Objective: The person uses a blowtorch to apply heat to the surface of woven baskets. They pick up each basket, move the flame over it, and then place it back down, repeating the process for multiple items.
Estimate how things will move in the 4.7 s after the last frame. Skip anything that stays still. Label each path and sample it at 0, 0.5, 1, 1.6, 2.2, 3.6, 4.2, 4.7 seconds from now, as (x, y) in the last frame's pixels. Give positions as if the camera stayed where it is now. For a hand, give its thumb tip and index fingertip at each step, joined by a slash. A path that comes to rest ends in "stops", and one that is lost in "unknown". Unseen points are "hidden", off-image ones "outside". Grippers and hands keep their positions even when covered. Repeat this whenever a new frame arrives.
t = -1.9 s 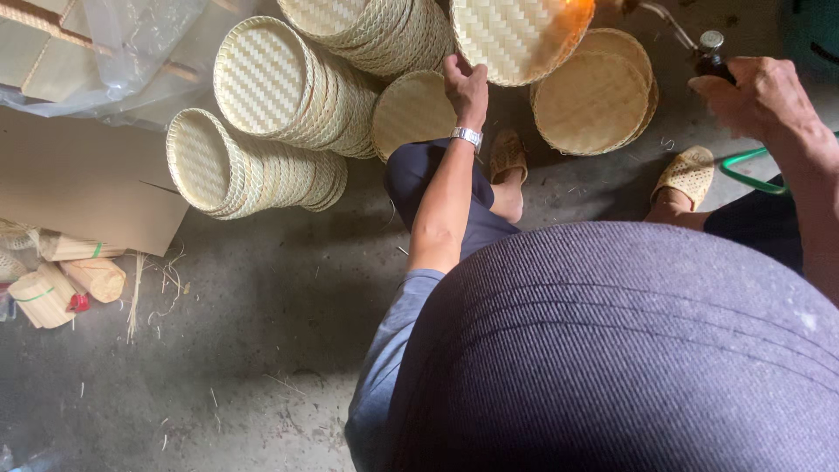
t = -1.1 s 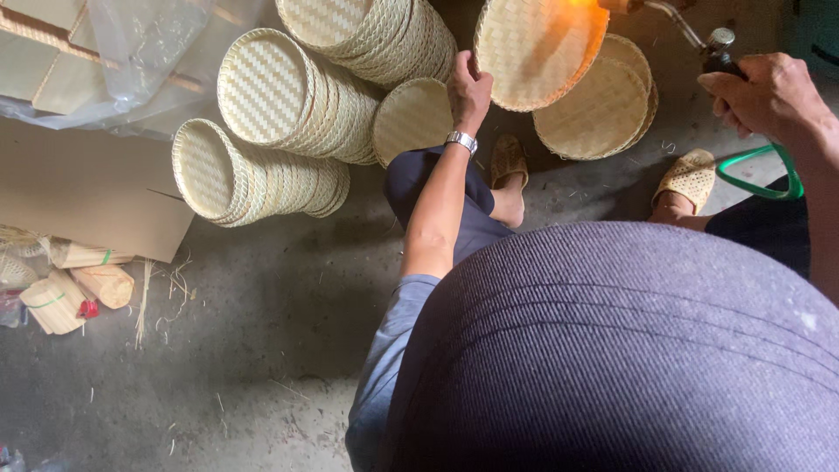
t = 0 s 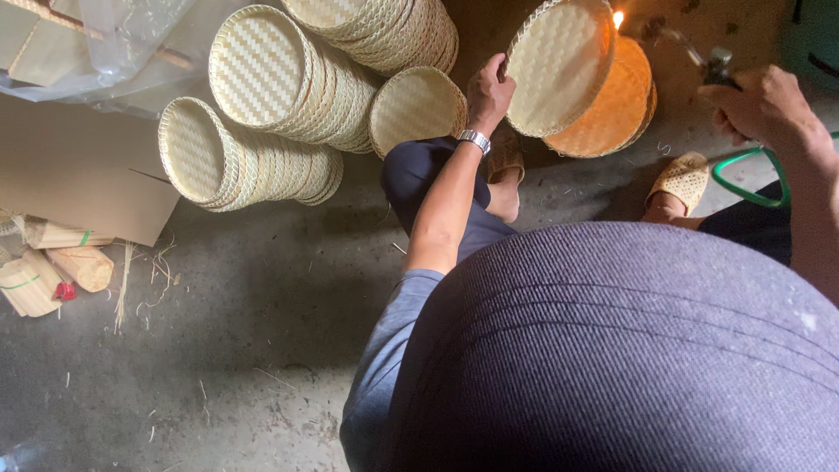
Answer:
gas blowtorch: (701, 62) (654, 71) (700, 76) (725, 18) (723, 14) (658, 58) (671, 53) (685, 48)
round woven basket: (561, 64) (578, 68) (575, 53) (609, 45) (624, 110) (538, 68) (544, 61) (540, 51)
left hand: (506, 75)/(503, 56) (528, 82)/(524, 67) (524, 87)/(516, 74) (566, 125)/(563, 118) (557, 69)/(557, 45) (500, 62)/(496, 65) (494, 65)/(494, 66) (485, 65)/(484, 58)
right hand: (703, 87)/(714, 109) (672, 97)/(684, 116) (694, 116)/(706, 133) (678, 65)/(697, 69) (707, 78)/(727, 57) (665, 101)/(688, 107) (681, 92)/(703, 102) (694, 83)/(714, 101)

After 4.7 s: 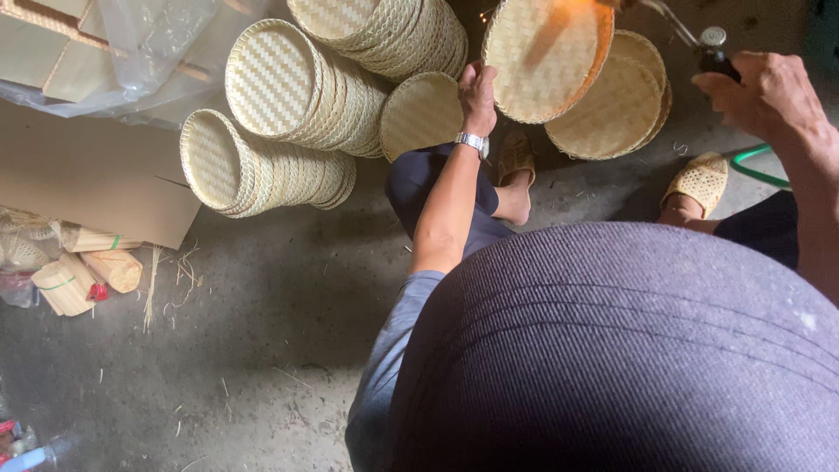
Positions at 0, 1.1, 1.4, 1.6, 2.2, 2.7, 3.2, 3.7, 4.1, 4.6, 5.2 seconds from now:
gas blowtorch: (696, 46) (703, 50) (702, 48) (715, 40) (677, 52) (736, 92) (702, 107) (685, 103) (667, 101) (700, 57) (734, 54)
round woven basket: (548, 52) (548, 36) (540, 31) (541, 28) (573, 47) (560, 80) (532, 54) (525, 32) (538, 49) (546, 64) (547, 54)
left hand: (492, 69)/(492, 62) (493, 61)/(496, 53) (488, 61)/(487, 53) (489, 57)/(488, 49) (518, 56)/(512, 56) (542, 46)/(547, 30) (513, 31)/(500, 18) (491, 44)/(485, 32) (512, 57)/(511, 40) (510, 62)/(518, 52) (478, 53)/(487, 44)
right hand: (706, 82)/(728, 99) (706, 84)/(726, 101) (711, 78)/(727, 97) (720, 76)/(737, 91) (689, 87)/(710, 100) (744, 125)/(757, 152) (716, 140)/(730, 160) (699, 135)/(715, 155) (684, 124)/(703, 147) (708, 88)/(726, 115) (741, 83)/(758, 117)

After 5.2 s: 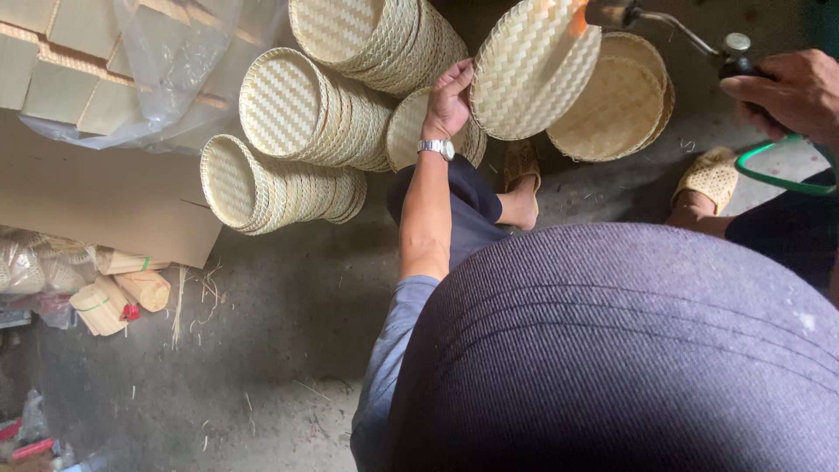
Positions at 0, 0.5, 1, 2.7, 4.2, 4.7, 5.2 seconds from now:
gas blowtorch: (717, 55) (739, 40) (696, 91) (682, 103) hidden hidden hidden
round woven basket: (535, 66) (525, 43) (507, 32) (530, 45) (418, 151) (430, 134) (419, 126)
left hand: (468, 69)/(476, 59) (447, 63)/(455, 47) (442, 57)/(445, 42) (478, 60)/(484, 48) (446, 181)/(408, 171) (433, 160)/(397, 161) (541, 97)/(528, 74)
right hand: (727, 84)/(747, 116) (752, 74)/(767, 102) (718, 123)/(731, 142) (713, 126)/(738, 141) unknown

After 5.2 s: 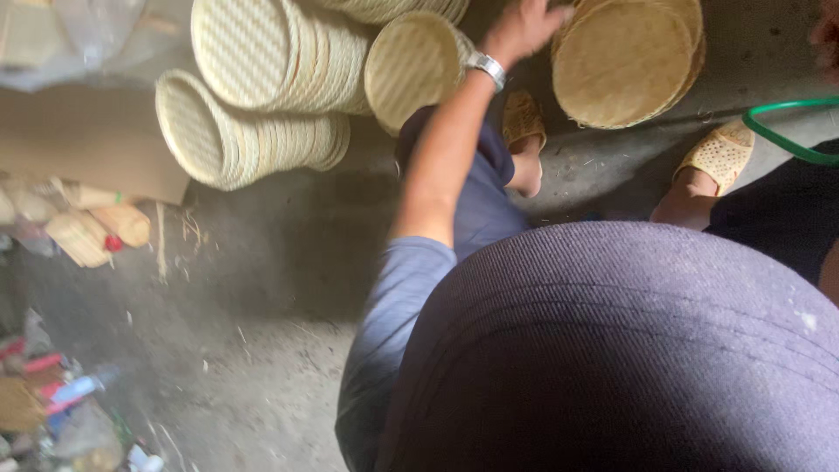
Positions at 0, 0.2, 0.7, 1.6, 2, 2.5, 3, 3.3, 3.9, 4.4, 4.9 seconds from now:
gas blowtorch: hidden hidden outside outside outside outside outside outside (732, 29) outside outside
round woven basket: (621, 63) (621, 63) (611, 43) outside outside outside outside outside outside outside (670, 2)
left hand: (554, 32)/outside (577, 90)/(540, 82) (571, 71)/(565, 71) (496, 4)/(497, 2) outside outside (493, 9)/(488, 4) (506, 11)/(495, 1) (514, 28)/(511, 27) (574, 64)/(579, 51) (538, 38)/(508, 25)
right hand: (791, 17)/(797, 44) (820, 9)/(822, 37) (800, 16)/(808, 53) (779, 9)/(797, 40) (760, 33)/(789, 69) (778, 13)/(791, 51) outside/(790, 39) outside/(782, 40) (745, 65)/(751, 94) outside/(730, 5) outside

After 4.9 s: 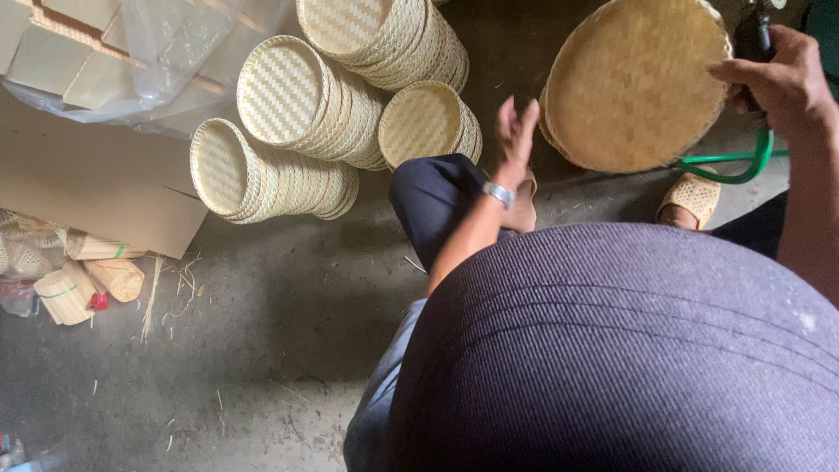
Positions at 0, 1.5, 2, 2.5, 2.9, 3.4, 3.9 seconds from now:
gas blowtorch: (760, 26) (658, 102) (670, 93) (697, 86) (701, 79) (654, 72) (708, 83)
round woven basket: (637, 83) (543, 98) (544, 88) (545, 74) (546, 67) (565, 70) (550, 57)
left hand: (535, 107)/(510, 99) (512, 98)/(504, 90) (502, 91)/(497, 83) (496, 87)/(489, 77) (492, 87)/(489, 77) (511, 92)/(507, 84) (499, 90)/(494, 82)
right hand: (719, 71)/(738, 70) (665, 126)/(679, 143) (680, 119)/(692, 142) (706, 111)/(714, 136) (709, 109)/(719, 139) (671, 103)/(675, 120) (715, 111)/(724, 141)

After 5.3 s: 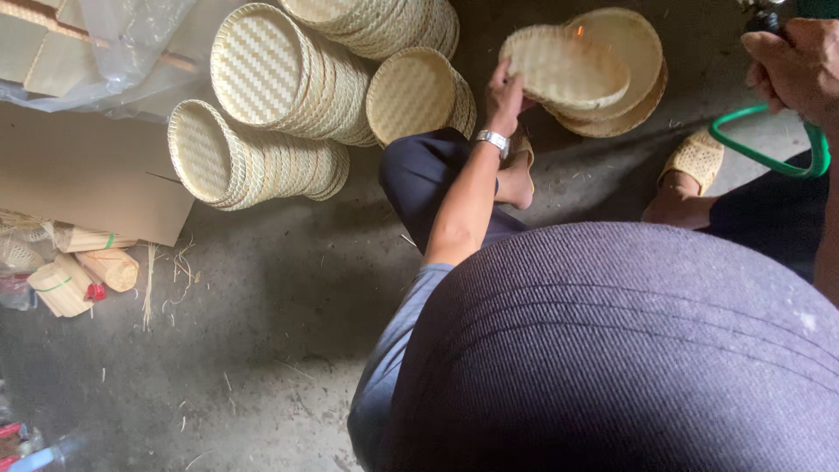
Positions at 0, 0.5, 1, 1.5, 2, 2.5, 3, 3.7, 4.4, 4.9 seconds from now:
gas blowtorch: (764, 16) (776, 51) (694, 51) (656, 94) (656, 95) (683, 78) (704, 47) (707, 32) (708, 56) hidden
round woven basket: (565, 67) (594, 86) (571, 51) (550, 62) (520, 21) (511, 20) (516, 16) (540, 42) (504, 52) (416, 102)
left hand: (522, 76)/(509, 54) (561, 106)/(555, 94) (527, 52)/(533, 49) (515, 54)/(517, 46) (473, 40)/(471, 26) (447, 35)/(449, 22) (444, 35)/(449, 18) (478, 44)/(486, 33) (472, 49)/(478, 35) (409, 130)/(409, 110)
right hand: (749, 37)/(756, 77) (770, 61)/(771, 92) (701, 83)/(713, 106) (676, 114)/(695, 136) (679, 119)/(696, 137) (699, 97)/(712, 133) (721, 73)/(720, 98) (723, 58)/(724, 87) (707, 108)/(725, 128) unknown

